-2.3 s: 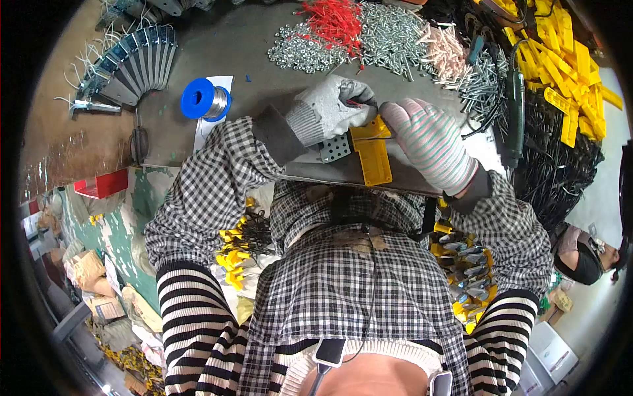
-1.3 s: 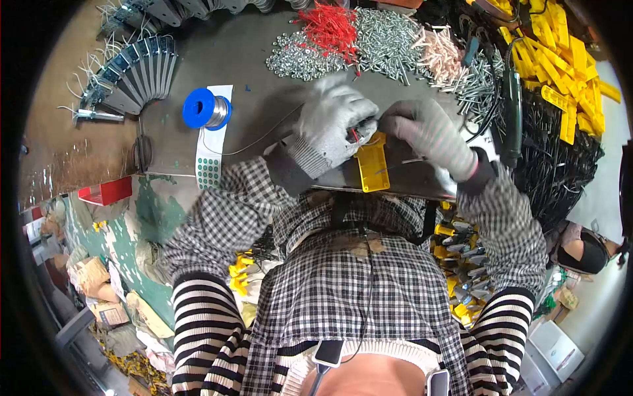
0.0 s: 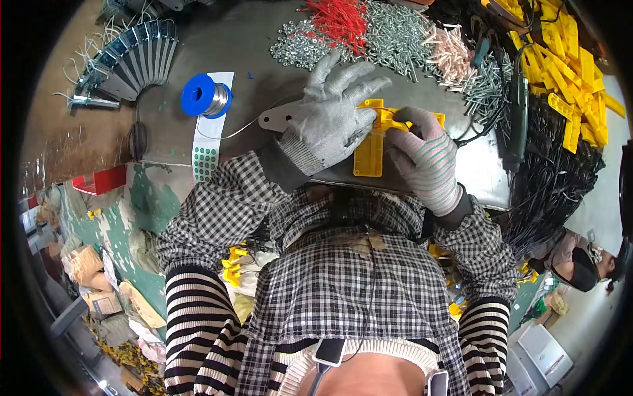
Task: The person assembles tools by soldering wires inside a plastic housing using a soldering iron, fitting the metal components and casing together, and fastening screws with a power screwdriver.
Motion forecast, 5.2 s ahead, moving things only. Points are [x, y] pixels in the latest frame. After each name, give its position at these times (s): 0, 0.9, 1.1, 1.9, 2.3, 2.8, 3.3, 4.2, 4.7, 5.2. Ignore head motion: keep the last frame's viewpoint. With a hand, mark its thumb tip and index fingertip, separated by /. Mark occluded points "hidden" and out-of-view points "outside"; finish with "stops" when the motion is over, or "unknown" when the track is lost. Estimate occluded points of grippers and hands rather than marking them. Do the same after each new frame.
black and yellow soldering iron: hidden hidden hidden hidden hidden hidden hidden [551, 40] [456, 105] [450, 104]
black power cord: [475, 137] [467, 130] [465, 131] [472, 139] [475, 142] [476, 139] [478, 140] [458, 151] stops
left hand: [368, 121]/[374, 109] [369, 132]/[367, 125] [372, 135]/[378, 108] [370, 129]/[373, 123] [376, 129]/[378, 122] [380, 131]/[384, 123] [338, 55]/[327, 46] [385, 113]/[386, 93] [379, 107]/[379, 87] [373, 103]/[377, 86]
right hand: [394, 147]/[390, 134] [388, 134]/[387, 120] [383, 139]/[383, 124] [388, 138]/[391, 119] [389, 136]/[396, 134] [400, 131]/[402, 119] [394, 128]/[397, 118] [545, 40]/[542, 25] [496, 80]/[477, 87] [491, 78]/[472, 84]

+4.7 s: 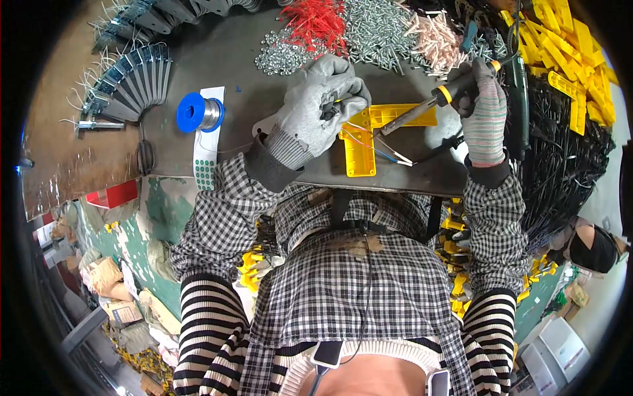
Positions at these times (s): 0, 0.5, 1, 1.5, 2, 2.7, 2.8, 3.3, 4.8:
black and yellow soldering iron: [442, 95] [436, 95] [440, 95] [440, 101] [439, 99] [434, 101] [438, 101] outside hidden
left hand: [359, 107]/[356, 87] [355, 104]/[357, 86] [360, 103]/[361, 90] [365, 124]/[365, 103] [361, 126]/[366, 106] [324, 68]/[319, 59] [330, 71]/[326, 64] [342, 81]/[347, 54] [374, 141]/[378, 130]
right hand: [482, 63]/[462, 73] [475, 62]/[457, 71] [476, 64]/[459, 71] [471, 64]/[452, 74] [470, 62]/[453, 74] [470, 63]/[452, 76] [471, 63]/[452, 77] outside [399, 149]/[400, 138]

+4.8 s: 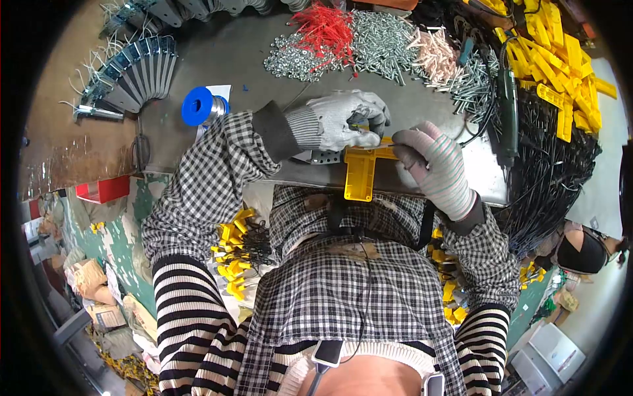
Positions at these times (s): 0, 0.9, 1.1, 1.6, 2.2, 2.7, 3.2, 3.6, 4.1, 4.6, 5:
yellow tool housing with metal heating plate: [360, 160] [360, 160] [360, 160] [360, 160] [361, 160] [365, 156] [362, 156] [349, 143] [349, 143] [349, 143] [372, 150]
teal lighter: [465, 51] [465, 51] [465, 51] [484, 53] [419, 130] [418, 123] [387, 127] hidden hidden hidden hidden
left hand: [375, 143]/[379, 134] [357, 140]/[367, 133] [363, 140]/[377, 128] [367, 141]/[377, 124] [368, 140]/[373, 116] [366, 139]/[376, 101] [358, 139]/[372, 110] [391, 60]/[415, 26] [493, 149]/[517, 120] [362, 175]/[368, 103] [333, 175]/[356, 123]
right hand: [399, 151]/[400, 140] [402, 179]/[394, 167] [474, 83]/[478, 68] [501, 38]/[494, 29] [439, 111]/[424, 106] [441, 115]/[422, 100] [389, 99]/[396, 97] [408, 113]/[390, 98] [399, 149]/[413, 119] [446, 109]/[430, 111] [438, 110]/[419, 97]

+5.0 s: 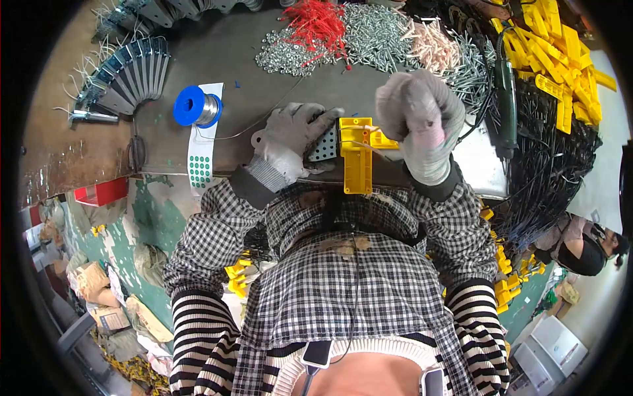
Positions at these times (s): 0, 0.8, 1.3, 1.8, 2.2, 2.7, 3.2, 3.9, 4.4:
yellow tool housing with metal heating plate: [355, 142] [347, 127] [354, 128] [363, 121] [362, 122] [364, 115] [356, 111] stops
yellow plastic housing cover: hidden hidden hidden hidden hidden hidden hidden [574, 110] [595, 151]
black power cord: hidden [449, 154] [438, 128] [434, 119] [427, 122] [455, 122] [446, 123] stops
left hand: [318, 169]/[339, 113] [344, 148]/[343, 127] [343, 143]/[354, 121] [357, 134]/[363, 113] [358, 136]/[365, 111] [373, 131]/[380, 79] [355, 188]/[354, 144] [362, 190]/[360, 142] [361, 189]/[362, 141]
right hand: [418, 95]/[398, 81] [457, 158]/[449, 143] [447, 134]/[445, 117] [449, 133]/[439, 113] [444, 135]/[429, 112] [394, 124]/[390, 113] [380, 126]/[368, 108] [539, 73]/[547, 70] [595, 172]/[601, 170]

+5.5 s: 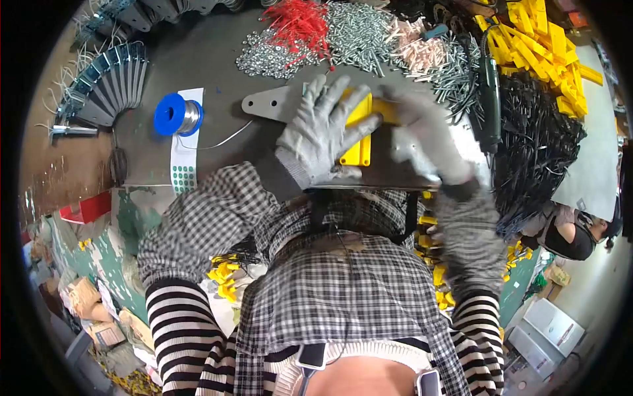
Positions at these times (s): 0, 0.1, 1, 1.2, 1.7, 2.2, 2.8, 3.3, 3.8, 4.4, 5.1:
yellow tool housing with metal heating plate: [341, 114] [339, 117] [337, 130] stops
yellow plastic housing cover: [360, 117] [361, 118] [359, 132] stops
left hand: [362, 170]/[377, 113] [352, 162]/[368, 113] [351, 88]/[350, 74] [356, 67]/[360, 67] [360, 68]/[367, 60] [348, 187]/[346, 179] [351, 179]/[347, 169] [340, 71]/[343, 71] [416, 113]/[414, 110] [414, 118]/[406, 111] [387, 64]/[384, 63]
right hand: [395, 123]/[383, 93] [401, 106]/[392, 87] [389, 94]/[389, 70] [397, 74]/[401, 66] [392, 81]/[384, 68] [380, 191]/[372, 175] [351, 109]/[352, 98] [383, 83]/[376, 73] [421, 133]/[423, 132] [461, 88]/[459, 80] [411, 142]/[412, 133]

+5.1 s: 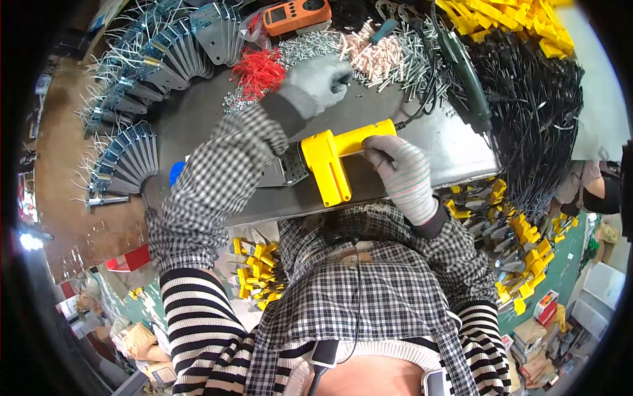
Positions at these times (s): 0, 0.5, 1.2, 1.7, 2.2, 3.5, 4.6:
yellow tool housing with metal heating plate: [308, 160] [311, 166] [325, 167] [297, 153] [301, 160] [302, 160] [293, 156]
yellow plastic housing cover: [330, 154] [333, 159] [344, 169] [320, 145] [319, 157] [326, 187] [365, 135]
dark green power screwdriver: [466, 81] [466, 81] [460, 61] [522, 72] [544, 142] [441, 77] [449, 73]
left hand: [339, 85]/[338, 84] [343, 131]/[359, 115] [351, 150]/[372, 139] [358, 166]/[358, 154] [337, 131]/[353, 126] [348, 149]/[348, 130] [360, 148]/[349, 138]
right hand: [373, 152]/[372, 143] [368, 152]/[367, 143] [470, 85]/[484, 65] [502, 70]/[512, 61] [562, 142]/[553, 105] [376, 90]/[387, 62] [385, 81]/[391, 52]

